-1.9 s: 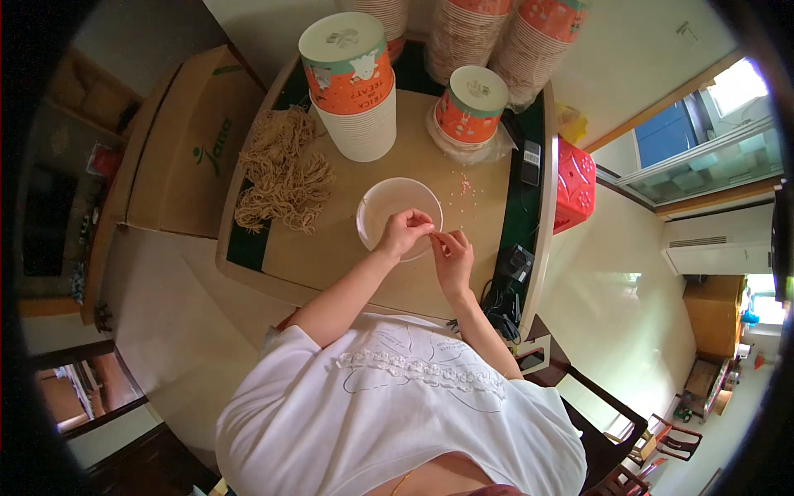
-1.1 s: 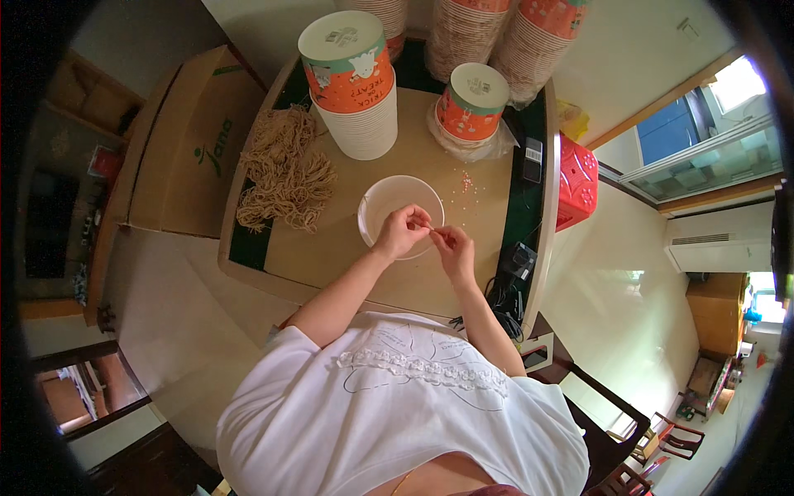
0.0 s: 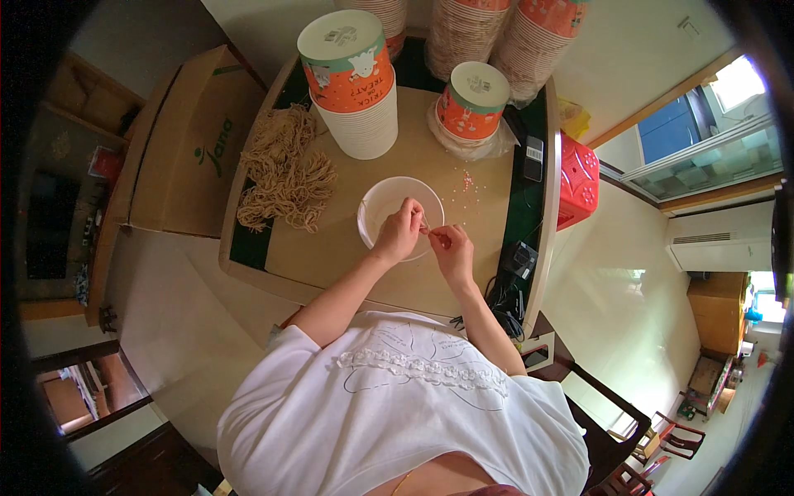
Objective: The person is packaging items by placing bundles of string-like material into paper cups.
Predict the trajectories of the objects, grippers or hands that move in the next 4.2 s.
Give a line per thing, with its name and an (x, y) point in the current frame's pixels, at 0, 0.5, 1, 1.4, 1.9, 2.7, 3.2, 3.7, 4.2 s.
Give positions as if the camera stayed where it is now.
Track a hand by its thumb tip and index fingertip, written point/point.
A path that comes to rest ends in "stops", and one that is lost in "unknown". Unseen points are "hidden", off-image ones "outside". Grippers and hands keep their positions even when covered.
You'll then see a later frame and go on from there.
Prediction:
orange paper cup: (398, 216) (399, 216) (397, 217) (394, 216) (389, 220) (389, 220) (392, 227) (405, 254) (397, 264)
piece of twine: (426, 229) (427, 232) (424, 229) (424, 232) (425, 231) (422, 228) (422, 226) (418, 234) (422, 255)
left hand: (421, 214)/(419, 214) (422, 229)/(422, 228) (422, 232)/(422, 229) (419, 230)/(415, 228) (418, 231)/(415, 228) (419, 222)/(415, 222) (420, 217)/(416, 218) (405, 241)/(405, 225) (412, 273)/(413, 273)

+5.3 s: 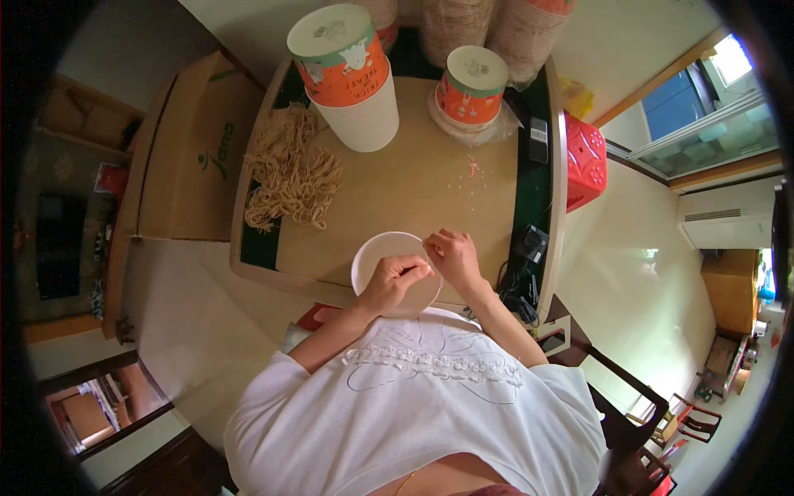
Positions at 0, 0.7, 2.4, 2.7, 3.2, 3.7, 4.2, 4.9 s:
orange paper cup: (395, 272) (508, 41) (470, 87) stops
orange paper cup: (337, 56) (337, 56) (337, 56) (337, 56) (339, 56) (329, 53) (265, 15) (554, 160)
orange paper cup: hidden hidden hidden hidden hidden hidden (275, 61) (423, 162)
piece of twine: (427, 258) (527, 121) hidden hidden hidden hidden hidden hidden
left hand: (426, 267)/(429, 277) (511, 141)/(506, 138) (395, 167)/(394, 163) (374, 171)/(373, 167) (358, 121)/(365, 128) (346, 113)/(353, 114) (298, 100)/(301, 87) (360, 202)/(359, 190)
right hand: (430, 248)/(431, 245) (539, 70)/(551, 65) (476, 97)/(468, 77) (469, 89)/(461, 69) (351, 57)/(349, 49) (348, 56)/(344, 51) (443, 20)/(442, 5) (609, 202)/(601, 188)

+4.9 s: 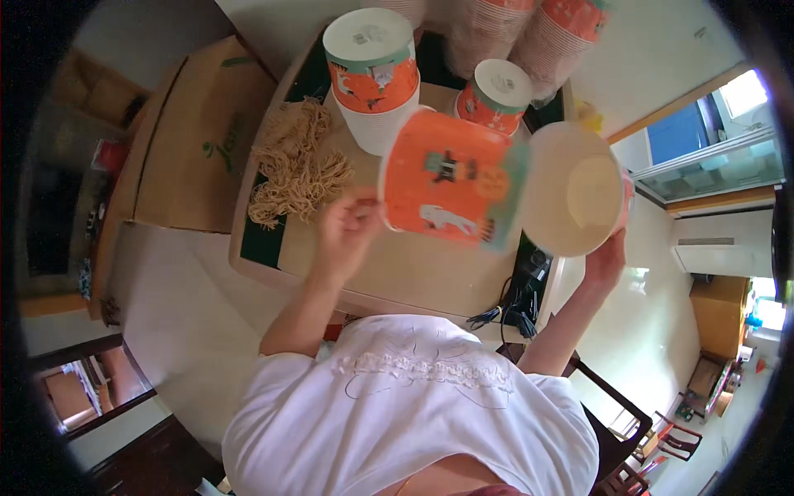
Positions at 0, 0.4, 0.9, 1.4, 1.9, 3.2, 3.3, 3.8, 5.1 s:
orange paper cup: (577, 188) (448, 283) (462, 275) (462, 275) (462, 275) (462, 275) (462, 275) (462, 275) (464, 260)
orange paper cup: (453, 179) (396, 195) (386, 200) stops
piece of twine: hidden hidden hidden hidden (249, 169) (561, 292) (564, 296) (531, 278) (489, 283)
left hand: (385, 214)/(386, 200) (391, 241)/(394, 237) (312, 216)/(313, 216) (307, 186)/(304, 188) (219, 156)/(222, 156) (491, 287)/(490, 282) (478, 295)/(476, 290) (491, 285)/(497, 275) (448, 270)/(453, 260)
right hand: (618, 230)/(612, 216) (482, 251)/(471, 252) (505, 234)/(500, 233) (521, 226)/(517, 221) (456, 191)/(448, 176) (610, 270)/(609, 264) (619, 274)/(619, 268) (543, 278)/(544, 276) (481, 282)/(485, 279)

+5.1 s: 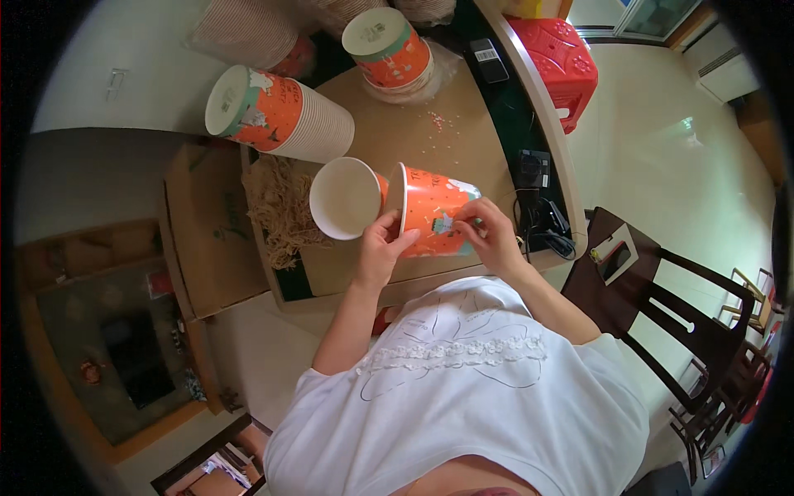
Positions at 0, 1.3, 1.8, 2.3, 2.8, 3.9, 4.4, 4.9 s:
orange paper cup: (435, 212) (418, 235) (416, 227) (424, 208) (427, 210) (442, 216) (436, 216) (444, 208)
piece of twine: (469, 223) (475, 214) (491, 207) (466, 214) (470, 219) (460, 214) (451, 216) (468, 227)
left hand: (416, 232)/(417, 220) (413, 228)/(416, 216) (435, 231)/(434, 205) (458, 217)/(459, 198) (460, 218)/(461, 212) (460, 215)/(462, 214) (455, 209)/(453, 200) (470, 217)/(469, 228)
right hand: (459, 226)/(462, 221) (436, 245)/(438, 240) (449, 234)/(451, 227) (472, 220)/(473, 215) (476, 222)/(475, 214) (466, 214)/(468, 213) (471, 226)/(470, 223) (473, 232)/(470, 228)

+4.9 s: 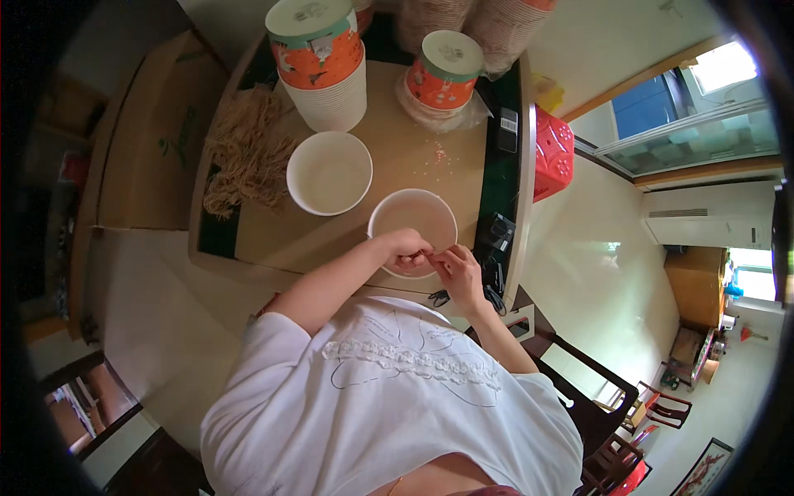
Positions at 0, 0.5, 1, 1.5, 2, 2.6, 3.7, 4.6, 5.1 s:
orange paper cup: (412, 231) (410, 232) (398, 228) (393, 224) (391, 223) stops
piece of twine: (431, 257) (441, 255) (438, 243) (433, 235) (428, 237) (425, 242) (417, 237) (411, 239) (410, 236)
left hand: (433, 249)/(428, 257) (442, 252)/(440, 254) (434, 246)/(432, 244) (428, 240)/(429, 239) (423, 244)/(420, 241) (418, 244)/(416, 240) (414, 237)/(414, 235) (403, 234)/(401, 234) (399, 232)/(395, 226)
right hand: (437, 263)/(436, 259) (445, 261)/(445, 256) (445, 243)/(446, 240) (438, 236)/(440, 231) (433, 240)/(437, 229) (430, 245)/(437, 225) (422, 247)/(425, 240) stops

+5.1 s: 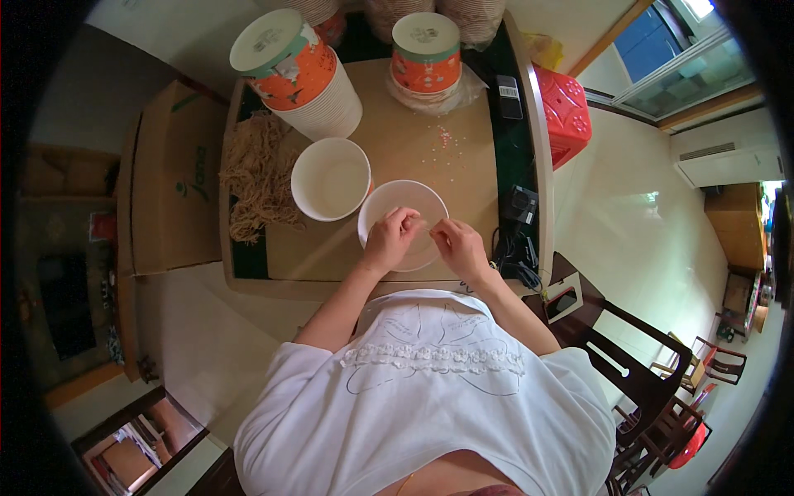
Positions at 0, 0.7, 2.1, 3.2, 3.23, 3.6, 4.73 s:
orange paper cup: (403, 223) (417, 261) (421, 255) (428, 259) (428, 259) (434, 246) (423, 233)
piece of twine: (427, 227) (429, 203) (428, 199) (434, 215) (434, 215) (417, 207) (436, 280)
left hand: (416, 225)/(411, 220) (424, 193)/(418, 192) (418, 162)/(421, 167) (422, 198)/(422, 199) (421, 197)/(420, 198) (390, 220)/(389, 215) (406, 270)/(408, 276)
right hand: (436, 235)/(438, 233) (441, 229)/(439, 216) (434, 215)/(436, 212) (439, 216)/(440, 215) (438, 216)/(440, 215) (444, 204)/(445, 204) (483, 263)/(487, 260)

